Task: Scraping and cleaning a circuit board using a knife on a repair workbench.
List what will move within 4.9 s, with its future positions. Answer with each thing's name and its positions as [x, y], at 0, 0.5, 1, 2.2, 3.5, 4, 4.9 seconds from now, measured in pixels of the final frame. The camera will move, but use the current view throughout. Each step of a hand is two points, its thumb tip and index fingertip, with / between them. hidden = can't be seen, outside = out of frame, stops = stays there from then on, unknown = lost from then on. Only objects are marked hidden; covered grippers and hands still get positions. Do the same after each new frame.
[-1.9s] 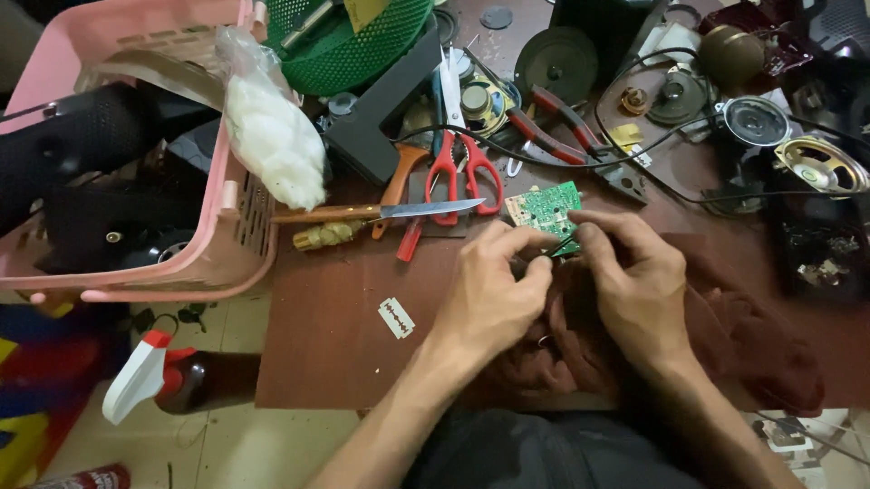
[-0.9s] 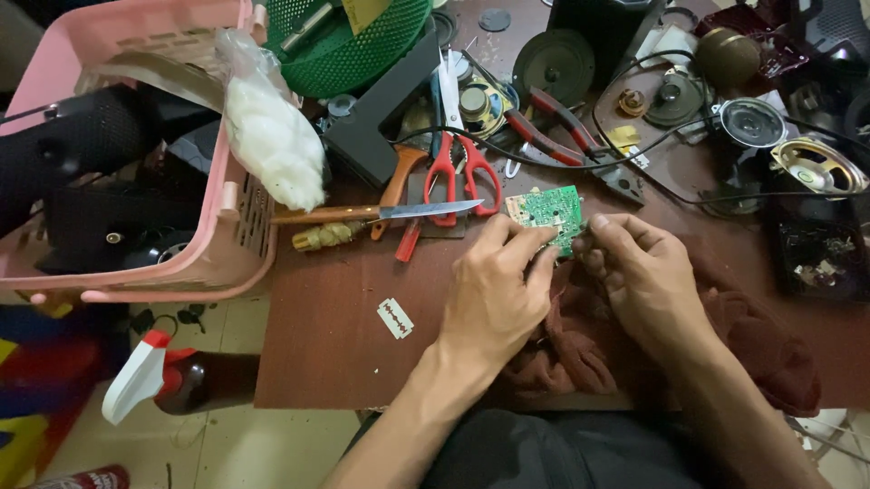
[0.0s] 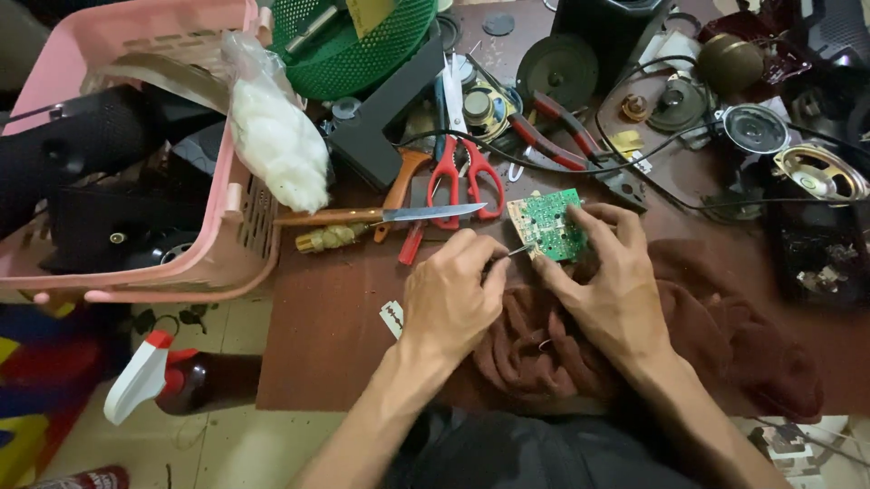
wooden-handled knife: [381, 215] [381, 215] [381, 215] [381, 215] [386, 229] [403, 213] [445, 291]
metal tweezers: [506, 255] [504, 251] [502, 243] [683, 201] [720, 257] stops
left hand: [508, 265]/[507, 257] [502, 260]/[500, 256] [505, 251]/[503, 246] [488, 214]/[496, 206] [461, 215]/[485, 214] [484, 229]/[466, 218] [523, 254]/[533, 243]
right hand: [538, 260]/[572, 203] [536, 263]/[571, 205] [537, 265]/[569, 207] [704, 195]/[687, 185] [531, 265]/[576, 199] [537, 267]/[570, 191] [539, 253]/[569, 186]

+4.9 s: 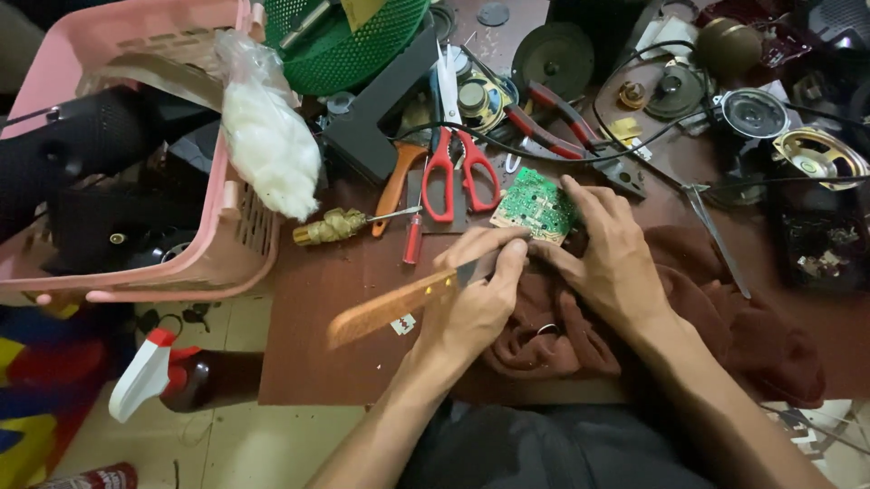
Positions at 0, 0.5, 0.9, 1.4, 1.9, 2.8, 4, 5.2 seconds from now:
wooden-handled knife: [442, 283] [433, 253] [445, 264] [447, 263] [454, 260] [466, 255] [439, 193] [449, 194]
right hand: [536, 243]/[566, 174] [532, 245]/[559, 179] [534, 246]/[562, 183] [538, 248]/[562, 183] [535, 248]/[562, 181] [535, 247]/[561, 179] [535, 255]/[547, 184] [536, 255]/[548, 185]

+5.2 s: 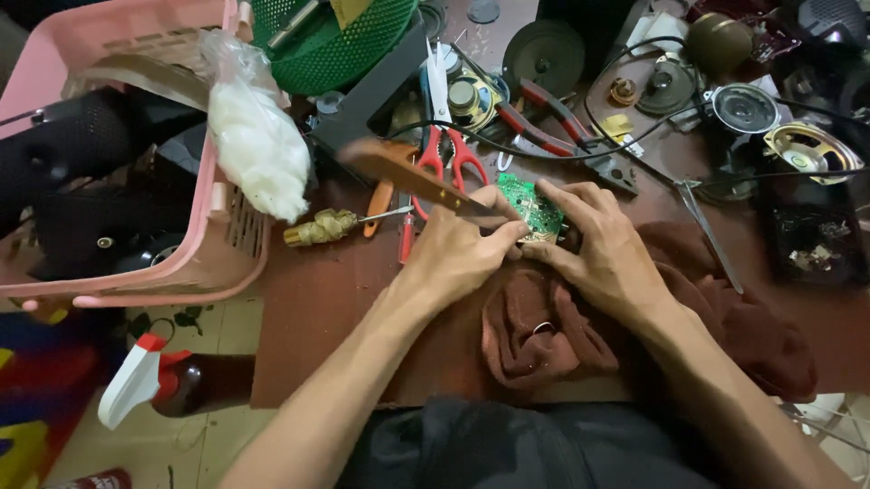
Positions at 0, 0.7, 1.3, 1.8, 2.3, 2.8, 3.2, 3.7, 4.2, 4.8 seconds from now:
wooden-handled knife: [439, 193] [442, 177] [437, 176] [437, 174] [434, 191] [428, 192] [439, 196] [432, 187] [426, 191] [428, 208]

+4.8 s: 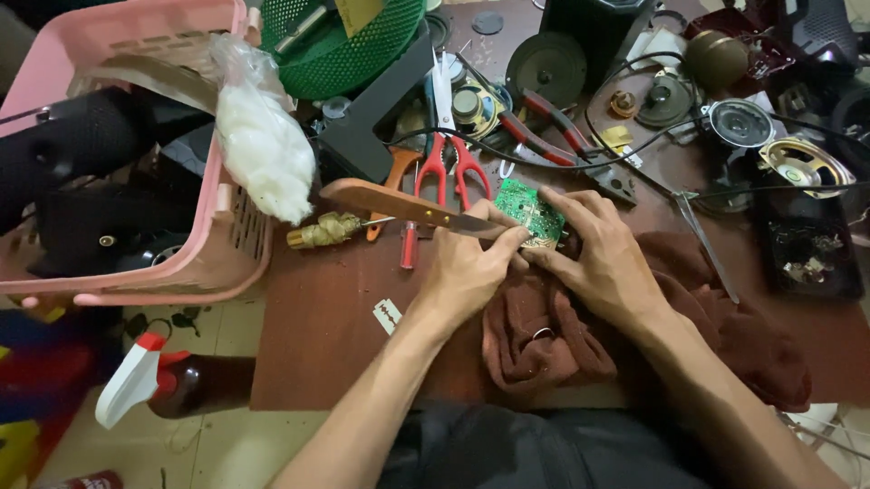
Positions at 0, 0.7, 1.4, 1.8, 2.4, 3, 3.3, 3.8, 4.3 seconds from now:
wooden-handled knife: [432, 213] [437, 210] [428, 213] [439, 228] [428, 206] [437, 179] [430, 190] [434, 187] [434, 199]

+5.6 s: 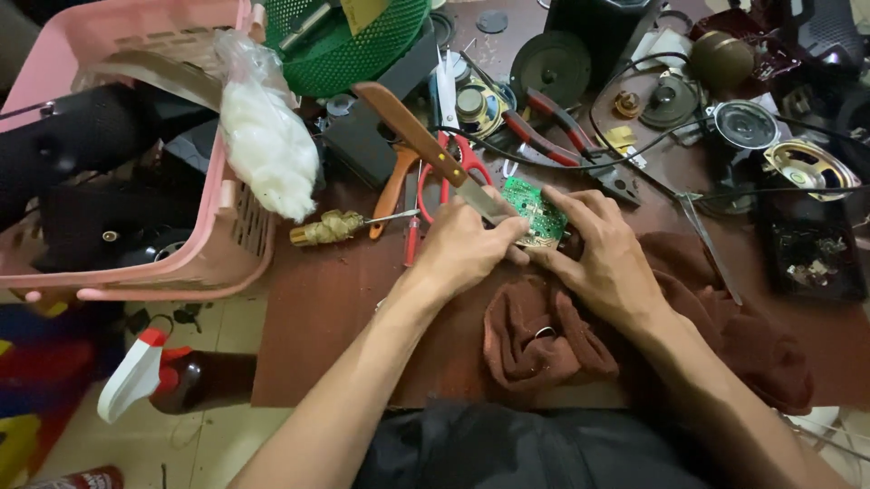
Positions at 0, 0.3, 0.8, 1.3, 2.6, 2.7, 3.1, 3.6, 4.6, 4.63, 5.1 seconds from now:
wooden-handled knife: [449, 167] [437, 177] [434, 186] [427, 187] [427, 202] stops

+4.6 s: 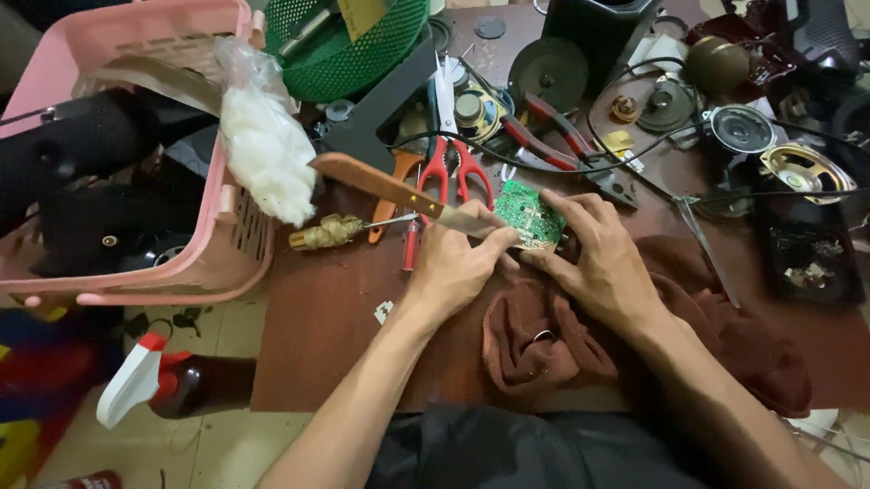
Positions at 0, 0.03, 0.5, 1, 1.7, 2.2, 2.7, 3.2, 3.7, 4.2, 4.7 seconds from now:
wooden-handled knife: [424, 204] [426, 202] [423, 206] [427, 196] [447, 166] [461, 153] [455, 155] [445, 161] [443, 164] [423, 181] [446, 180]
left hand: [527, 239]/[520, 238] [526, 237]/[519, 237] [526, 236]/[520, 237] [517, 231]/[512, 231] [517, 225]/[518, 226] [523, 222]/[525, 229] [520, 219]/[523, 224] [516, 228]/[517, 228] [520, 229]/[516, 226] [514, 229]/[505, 225] [517, 220]/[513, 231]

